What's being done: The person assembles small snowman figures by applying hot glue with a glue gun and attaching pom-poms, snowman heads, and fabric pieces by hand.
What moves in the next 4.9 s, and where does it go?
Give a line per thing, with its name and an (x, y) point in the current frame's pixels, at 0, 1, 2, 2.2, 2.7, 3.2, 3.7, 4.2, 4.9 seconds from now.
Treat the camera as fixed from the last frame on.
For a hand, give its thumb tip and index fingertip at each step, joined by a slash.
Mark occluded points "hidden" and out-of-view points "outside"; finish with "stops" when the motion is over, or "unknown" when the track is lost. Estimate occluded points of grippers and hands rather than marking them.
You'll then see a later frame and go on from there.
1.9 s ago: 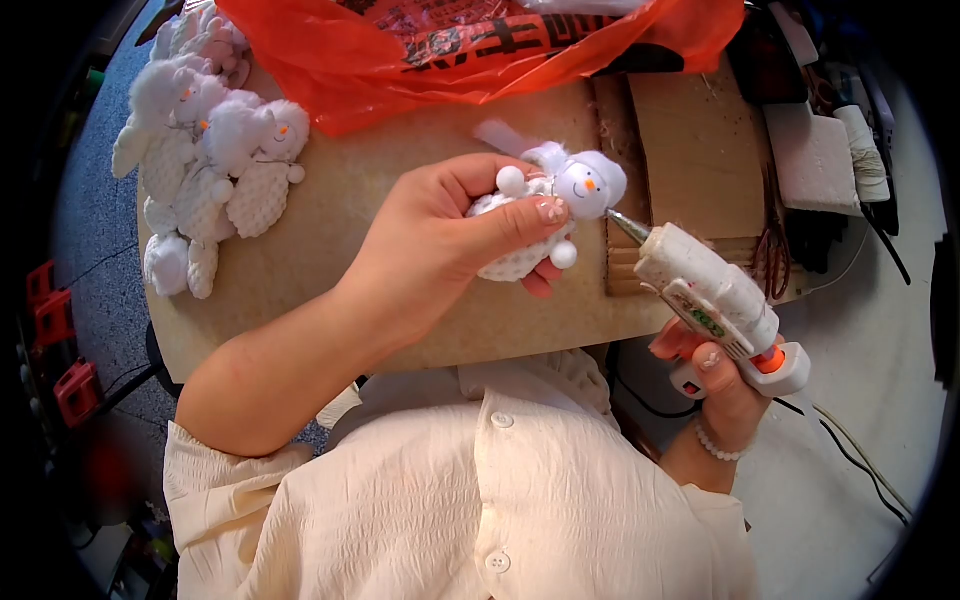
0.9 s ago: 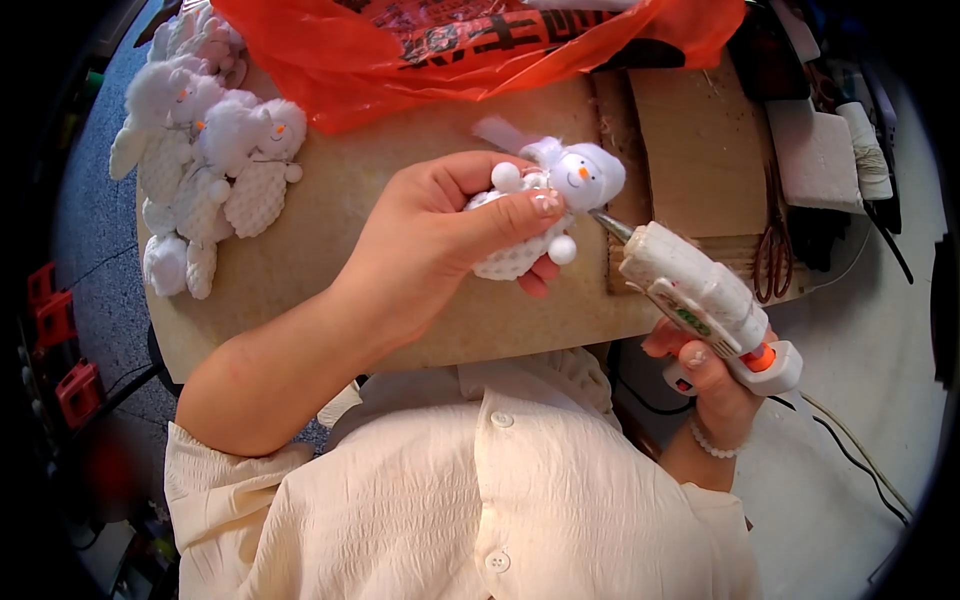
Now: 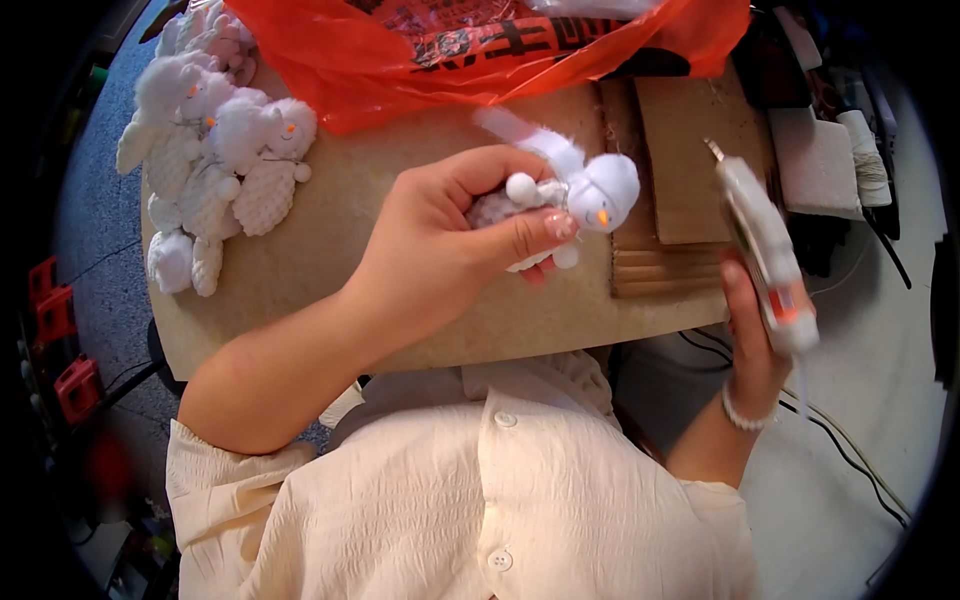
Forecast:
small white snowman figure: (555, 207) (569, 237) (551, 226) (549, 224) (546, 219) (556, 245) (556, 248) (550, 244) (585, 235)
white hot glue gun: (762, 240) (723, 181) stops
white furry fabric strip: (533, 139) (669, 247) (643, 240) (635, 243) (617, 238) (623, 235) (627, 226) (624, 192) (603, 201)
left hand: (567, 228)/(563, 192) (557, 259)/(567, 222) (563, 231)/(561, 207) (563, 226)/(562, 202) (556, 210)/(562, 194) (569, 230)/(576, 224) (564, 224)/(574, 238) (552, 213)/(571, 241) (587, 280)/(586, 168)
right hand: (725, 267)/(740, 242) (690, 254)/(668, 246) (641, 271)/(643, 245) (629, 274)/(636, 245) (605, 285)/(616, 243) (605, 282)/(612, 227) (606, 284)/(605, 242) (615, 263)/(600, 232) (641, 253)/(653, 209)

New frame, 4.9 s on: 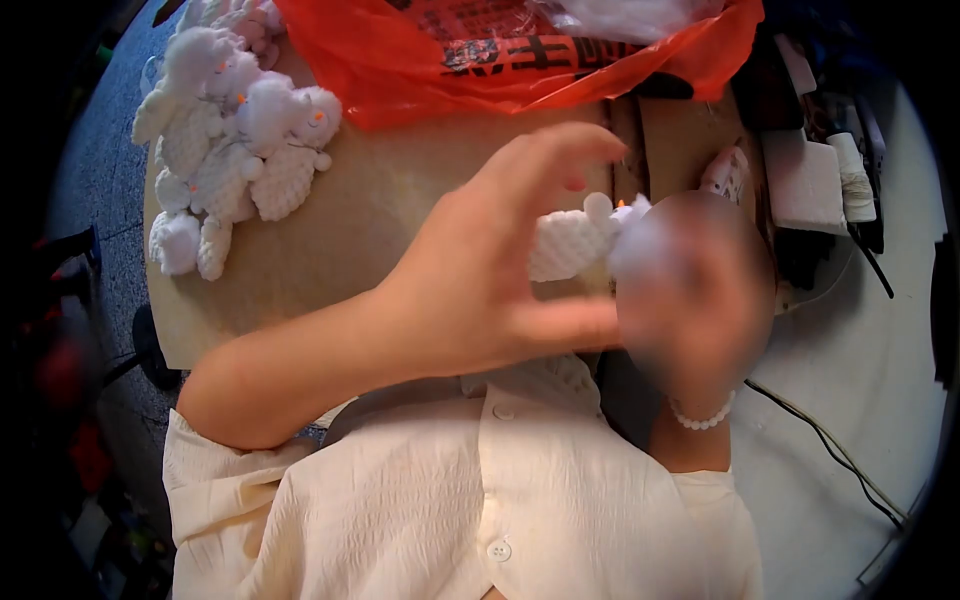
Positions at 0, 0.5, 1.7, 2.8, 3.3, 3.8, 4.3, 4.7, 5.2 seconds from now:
small white snowman figure: (597, 237) (572, 233) (582, 233) (580, 244) (599, 265) (615, 263) (621, 270) (600, 260) (593, 259)
white hot glue gun: (726, 177) (726, 177) (686, 295) (738, 195) stops
white furry fabric strip: (615, 207) (601, 213) (591, 213) (589, 239) (616, 260) (627, 263) (628, 268) (621, 249) (613, 248)
left hand: (603, 275)/(606, 176) (575, 218)/(568, 211) (565, 213)/(563, 208) (567, 214)/(559, 219) (584, 243)/(584, 235) (592, 293)/(612, 267) (577, 314)/(610, 294) (599, 300)/(587, 227) (605, 254)/(580, 205)
right hand: (647, 255)/(659, 216) (738, 232)/(761, 207) (648, 340)/(682, 315) (739, 230)/(763, 198) (639, 247)/(621, 231) (646, 254)/(633, 242) (645, 258)/(632, 246) (607, 274)/(639, 225) (601, 282)/(656, 205)

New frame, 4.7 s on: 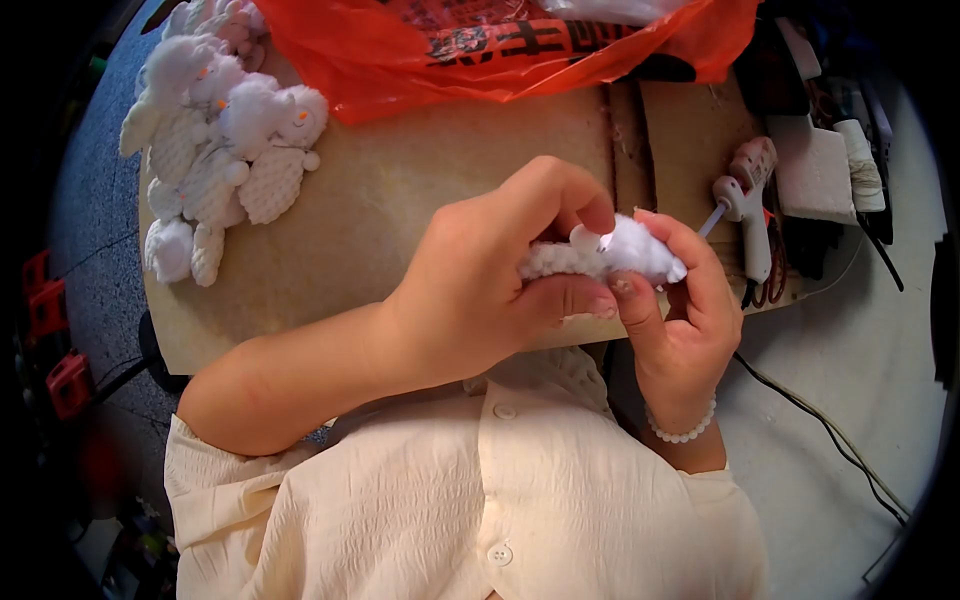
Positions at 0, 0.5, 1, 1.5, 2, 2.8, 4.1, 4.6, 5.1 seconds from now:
small white snowman figure: (600, 255) (592, 254) (594, 246) (593, 245) (586, 223) (570, 197) (575, 200) (577, 206) (578, 207)
white hot glue gun: (746, 189) (746, 189) (746, 189) (746, 189) (746, 186) (699, 292) (692, 300) (692, 296) (776, 261)
white furry fabric strip: (622, 243) (614, 242) (615, 232) (610, 225) (601, 207) (582, 185) (579, 187) (582, 192) (587, 192)
left hand: (599, 298)/(584, 221) (605, 250)/(578, 197) (598, 241)/(582, 195) (593, 241)/(588, 231) (586, 212)/(579, 208) (568, 198)/(556, 195) (564, 201)/(555, 197) (565, 209)/(557, 204) (564, 203)/(560, 197)
right hand: (607, 270)/(641, 217) (603, 277)/(659, 195) (628, 287)/(662, 263) (613, 298)/(608, 260) (745, 243)/(766, 195) (676, 349)/(751, 283) (673, 354)/(746, 309) (671, 352)/(749, 305) (754, 300)/(807, 276)

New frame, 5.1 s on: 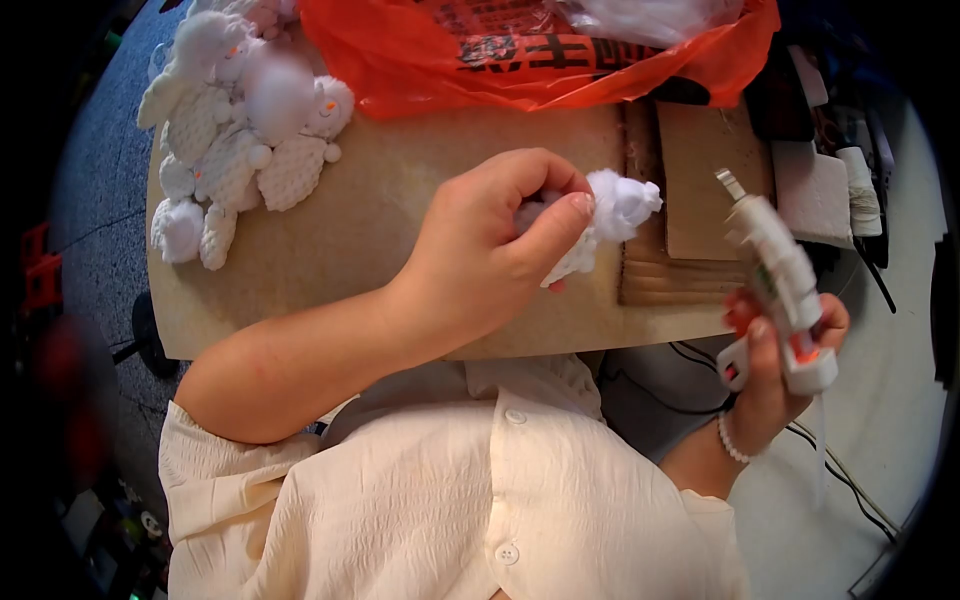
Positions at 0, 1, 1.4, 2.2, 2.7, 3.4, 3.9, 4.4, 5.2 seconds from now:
small white snowman figure: (597, 217) (601, 232) (583, 178) hidden hidden hidden (203, 156) stops
white hot glue gun: (777, 277) (771, 192) (771, 192) (771, 192) (771, 192) (771, 192) (771, 192) (745, 200) (734, 324)
white furry fabric strip: (606, 204) (624, 204) (629, 153) hidden hidden hidden hidden hidden hidden
small white snowman figure: hidden hidden hidden hidden (582, 23) (592, 6) (666, 222) (616, 194) (644, 203)
red plastic bag: (535, 51) (535, 51) (535, 51) (535, 51) (593, 84) outside (556, 31) stops
left hand: (584, 213)/(579, 207) (585, 246)/(586, 194) (529, 202)/(529, 116) outside (540, 38)/outside (526, 14)/outside (641, 192)/(692, 105) (623, 230)/(613, 176) (591, 226)/(625, 205)
right hand: (754, 314)/(804, 294) (633, 223)/(675, 155) (691, 290)/(743, 165) (706, 322)/(733, 258) (716, 294)/(748, 238) (632, 71)/(632, 25) (695, 247)/(702, 187) (753, 249)/(773, 215) (712, 378)/(695, 322)

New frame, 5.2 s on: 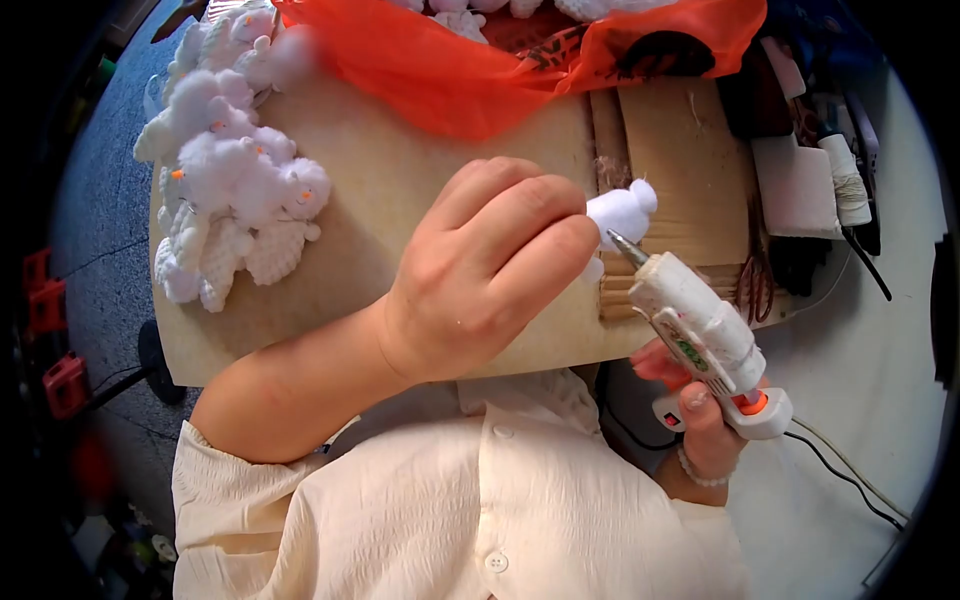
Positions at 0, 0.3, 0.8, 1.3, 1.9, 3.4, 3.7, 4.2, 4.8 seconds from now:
white hot glue gun: (705, 333) (695, 329) (704, 329) (708, 326) (708, 324) (702, 235) (702, 235) (702, 235) (710, 230)
small white snowman figure: (600, 222) (598, 223) (581, 223) (577, 219) (571, 213) (593, 236) (602, 253) (614, 275) (604, 254)
white furry fabric strip: hidden hidden hidden hidden hidden (639, 120) (665, 182) (647, 217) (590, 215)
left hand: (552, 248)/(577, 227) (549, 243)/(570, 228) (536, 231)/(551, 209) (536, 228)/(545, 201) (545, 225)/(540, 195) (544, 260)/(567, 235) (555, 287)/(580, 268) (560, 310)/(585, 288) (551, 291)/(581, 270)
right hand: (680, 390)/(666, 334) (665, 381)/(660, 332) (677, 380)/(668, 336) (680, 377)/(674, 334) (681, 365)/(680, 325) (684, 119)/(683, 117) (691, 207)/(711, 210) (672, 241)/(689, 239) (714, 278)/(741, 233)

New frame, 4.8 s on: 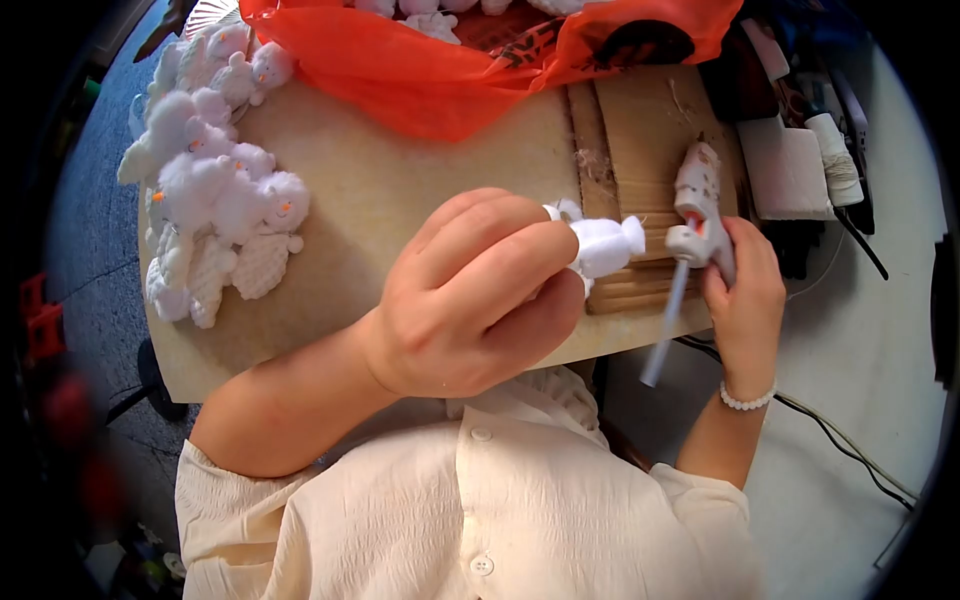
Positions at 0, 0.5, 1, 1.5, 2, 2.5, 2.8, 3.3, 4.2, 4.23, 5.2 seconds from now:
white hot glue gun: (698, 217) (709, 330) (702, 332) (699, 339) (699, 190) (690, 189) stops
small white snowman figure: (585, 249) (587, 249) (584, 248) (584, 251) (536, 194) (530, 189) (537, 197) (538, 198) (554, 219) (559, 223) (589, 274)
white furry fabric strip: (567, 208) (567, 208) (567, 208) (567, 208) (567, 208) (583, 266) (620, 263) (582, 285) (572, 301) (581, 306) (619, 342)
left hand: (534, 290)/(561, 268) (542, 290)/(565, 278) (541, 295)/(563, 277) (544, 288)/(567, 279) (473, 202)/(506, 190) (470, 207)/(500, 193) (474, 214)/(505, 201) (477, 216)/(505, 202) (504, 243)/(533, 227) (506, 251)/(537, 231) (551, 320)/(572, 318)
right hand: (704, 266)/(731, 219) (686, 390)/(684, 334) (674, 387)/(682, 345) (668, 391)/(680, 344) (714, 225)/(730, 196) (593, 216)/(593, 201) (654, 222)/(606, 203) (599, 297)/(595, 258) (587, 318)/(591, 306) (590, 323)/(596, 310) (613, 286)/(639, 229)

